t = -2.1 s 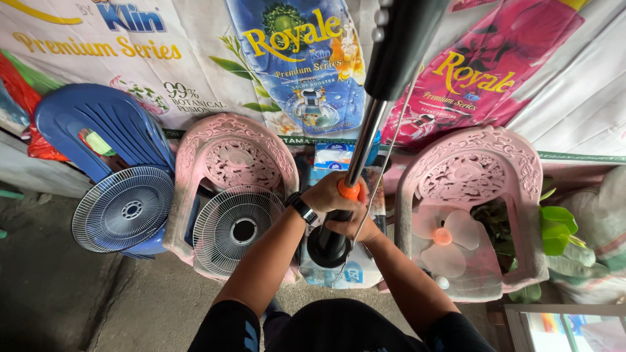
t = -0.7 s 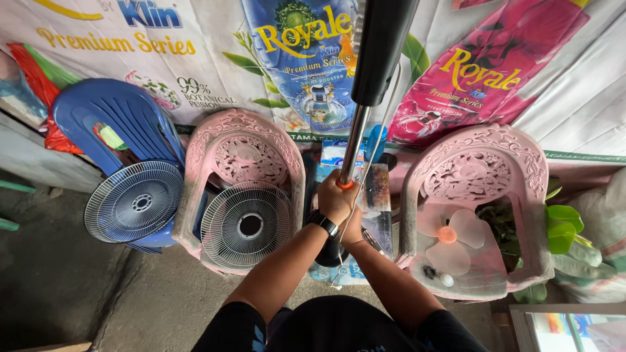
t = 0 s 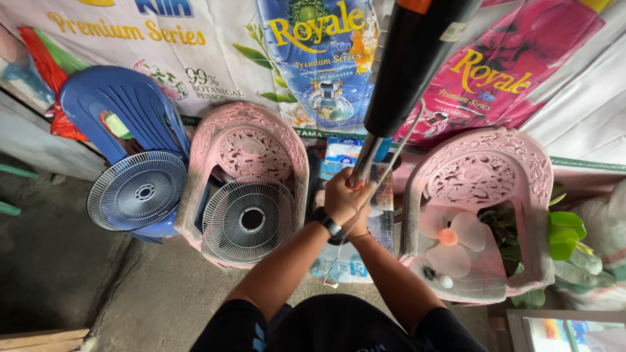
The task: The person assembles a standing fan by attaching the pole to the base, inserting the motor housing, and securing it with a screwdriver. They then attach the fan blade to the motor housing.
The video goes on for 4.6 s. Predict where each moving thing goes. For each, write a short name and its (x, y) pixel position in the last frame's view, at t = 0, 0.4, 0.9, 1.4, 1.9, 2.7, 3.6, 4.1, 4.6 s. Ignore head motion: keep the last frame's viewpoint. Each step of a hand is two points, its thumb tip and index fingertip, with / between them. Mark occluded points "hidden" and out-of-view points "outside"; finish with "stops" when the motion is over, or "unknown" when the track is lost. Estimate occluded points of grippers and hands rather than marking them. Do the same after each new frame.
black and orange fan pole with motor housing: (368, 152) (362, 158) (366, 157) (366, 160) (364, 167) (368, 163) (364, 161) (359, 160) (357, 159)
white power cord with plug: (360, 213) (361, 215) (362, 218) (362, 220) (364, 225) (358, 230) (356, 227) (353, 229) (349, 228)
left hand: (373, 185)/(359, 187) (366, 180)/(357, 183) (368, 189)/(358, 190) (364, 205)/(361, 199) (365, 211)/(362, 200) (390, 179)/(379, 155) (387, 164)/(375, 138) (381, 154)/(369, 135) (377, 156)/(368, 137)
right hand: (336, 195)/(346, 183) (340, 194)/(346, 184) (338, 198)/(345, 187) (334, 206)/(345, 191) (332, 211)/(340, 194) (332, 211)/(343, 198) (331, 215)/(338, 200) (329, 213)/(342, 194) (337, 199)/(352, 192)

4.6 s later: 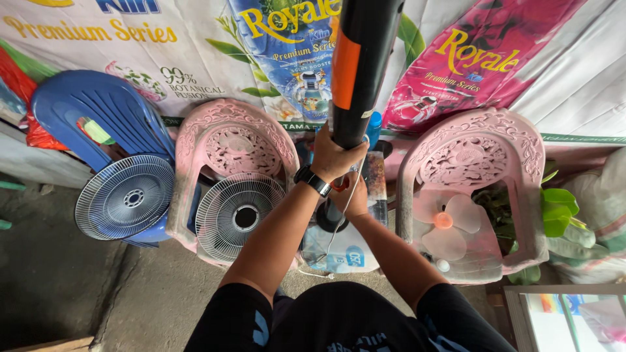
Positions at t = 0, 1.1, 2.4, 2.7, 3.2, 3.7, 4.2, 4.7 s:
black and orange fan pole with motor housing: (346, 147) (342, 153) (343, 167) (337, 175) (324, 174) stops
white power cord with plug: (342, 217) (340, 217) (346, 226) (346, 231) (343, 225) stops
left hand: (366, 142)/(356, 124) (360, 153)/(353, 140) (360, 168)/(355, 152) (358, 158)/(352, 153) (340, 156)/(333, 149) (349, 206)/(322, 185) (345, 209)/(338, 201) (339, 212)/(336, 202)
right hand: (330, 189)/(344, 180) (324, 195)/(326, 183) (322, 207)/(327, 186) (314, 218)/(320, 204) (308, 237)/(310, 226) (316, 236)/(316, 221) (315, 240)/(316, 230) (315, 242)/(315, 234)

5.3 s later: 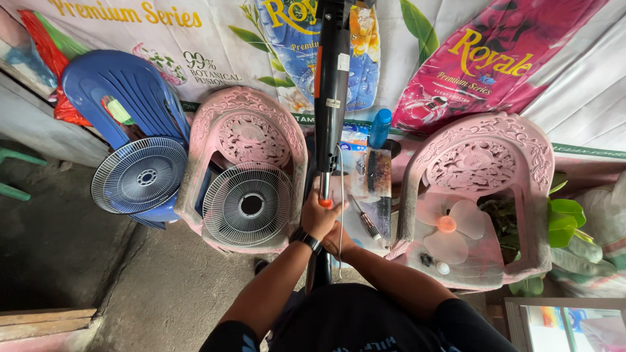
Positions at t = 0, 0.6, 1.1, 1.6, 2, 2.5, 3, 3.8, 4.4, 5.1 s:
black and orange fan pole with motor housing: (325, 178) (325, 180) (330, 182) (332, 181) (333, 184) (333, 183) (332, 185) (331, 187) (327, 189) (306, 194)
white power cord with plug: (341, 227) (343, 228) (348, 227) (348, 229) (353, 229) (349, 229) (352, 230) (353, 228) (354, 230) (342, 237)
left hand: (343, 204)/(327, 198) (341, 204)/(333, 197) (340, 217)/(336, 208) (348, 205)/(334, 198) (339, 221)/(337, 211) (349, 208)/(333, 199) (341, 218)/(337, 208) (341, 218)/(335, 208) (335, 219)/(329, 212) (314, 219)/(310, 214)
right hand: (311, 234)/(310, 228) (309, 242)/(311, 233) (313, 244)/(315, 236) (317, 239)/(316, 233) (316, 249)/(315, 237) (322, 241)/(316, 220) (316, 247)/(316, 238) (315, 250)/(314, 239) (313, 257)/(309, 242) (354, 154)/(350, 144)

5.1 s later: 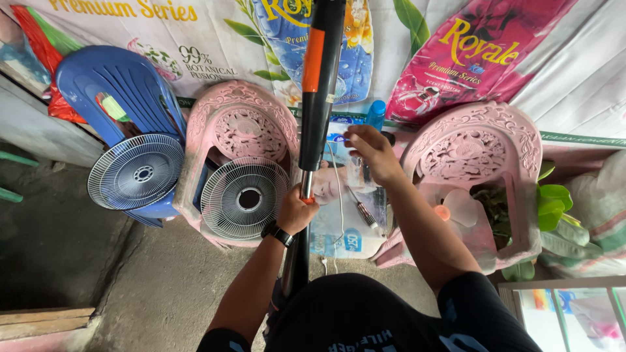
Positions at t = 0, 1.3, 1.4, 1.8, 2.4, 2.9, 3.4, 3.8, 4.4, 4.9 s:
black and orange fan pole with motor housing: (307, 179) (211, 271) (216, 273) (285, 265) (295, 273) (260, 255) (256, 247) (290, 248) (330, 251) (334, 251)
white power cord with plug: (342, 220) (288, 305) (289, 306) (295, 299) (303, 300) (334, 303) (387, 282) (385, 300) (358, 303) (358, 303)
left hand: (315, 203)/(311, 198) (198, 281)/(192, 269) (205, 300)/(198, 294) (222, 311)/(220, 304) (291, 291)/(285, 271) (284, 268)/(278, 260) (278, 261)/(272, 253) (308, 264)/(303, 255) (345, 267)/(342, 254) (345, 271)/(341, 251)
right hand: (354, 137)/(349, 128) (291, 266)/(297, 256) (304, 269)/(313, 260) (348, 284)/(330, 265) (354, 291)/(320, 291) (334, 344)/(348, 339) (415, 292)/(422, 298) (395, 311)/(402, 308) (386, 261)/(387, 242) (361, 237)/(359, 235)

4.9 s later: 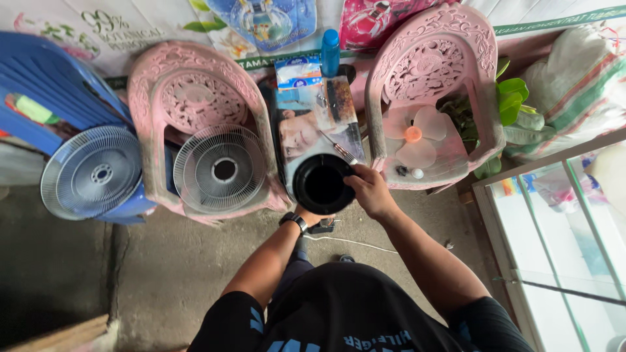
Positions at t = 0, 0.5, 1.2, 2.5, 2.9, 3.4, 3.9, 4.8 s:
black and orange fan pole with motor housing: (323, 199) (314, 191) (317, 189) (315, 186) (309, 188) (314, 188) (313, 185) (317, 189)
left hand: (338, 215)/(329, 199) (310, 195)/(304, 181) (293, 170)/(291, 152) (293, 162)/(295, 155) (287, 167)/(288, 161) (296, 160)/(299, 157) (293, 154)/(291, 144) (295, 161)/(296, 148)
right hand: (345, 178)/(343, 178) (326, 170)/(322, 170) (329, 163)/(326, 163) (328, 161)/(331, 160) (318, 162)/(326, 155) (324, 167)/(332, 154) (317, 163)/(332, 155) (326, 165)/(336, 157)

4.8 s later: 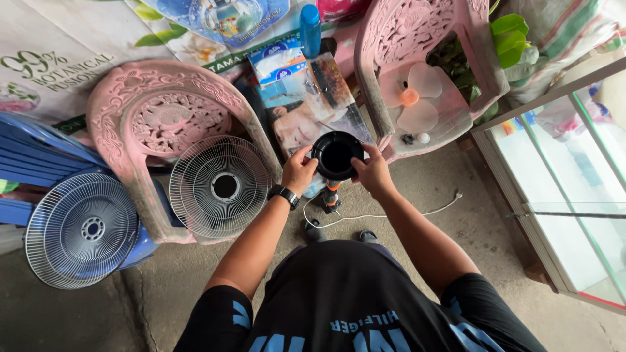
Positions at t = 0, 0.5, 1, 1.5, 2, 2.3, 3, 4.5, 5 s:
black and orange fan pole with motor housing: (335, 179) (334, 173) (332, 174) (345, 169) stops
left hand: (316, 161)/(312, 147) (321, 159)/(308, 148) (330, 164)/(322, 150) (414, 184)/(413, 175) (490, 238)/(495, 228) (545, 292)/(554, 285) outside outside outside
right hand: (353, 159)/(360, 147) (358, 139)/(361, 134) (364, 141)/(370, 133) (409, 140)/(410, 132) (521, 211)/(530, 201) (527, 265)/(541, 254) outside outside outside

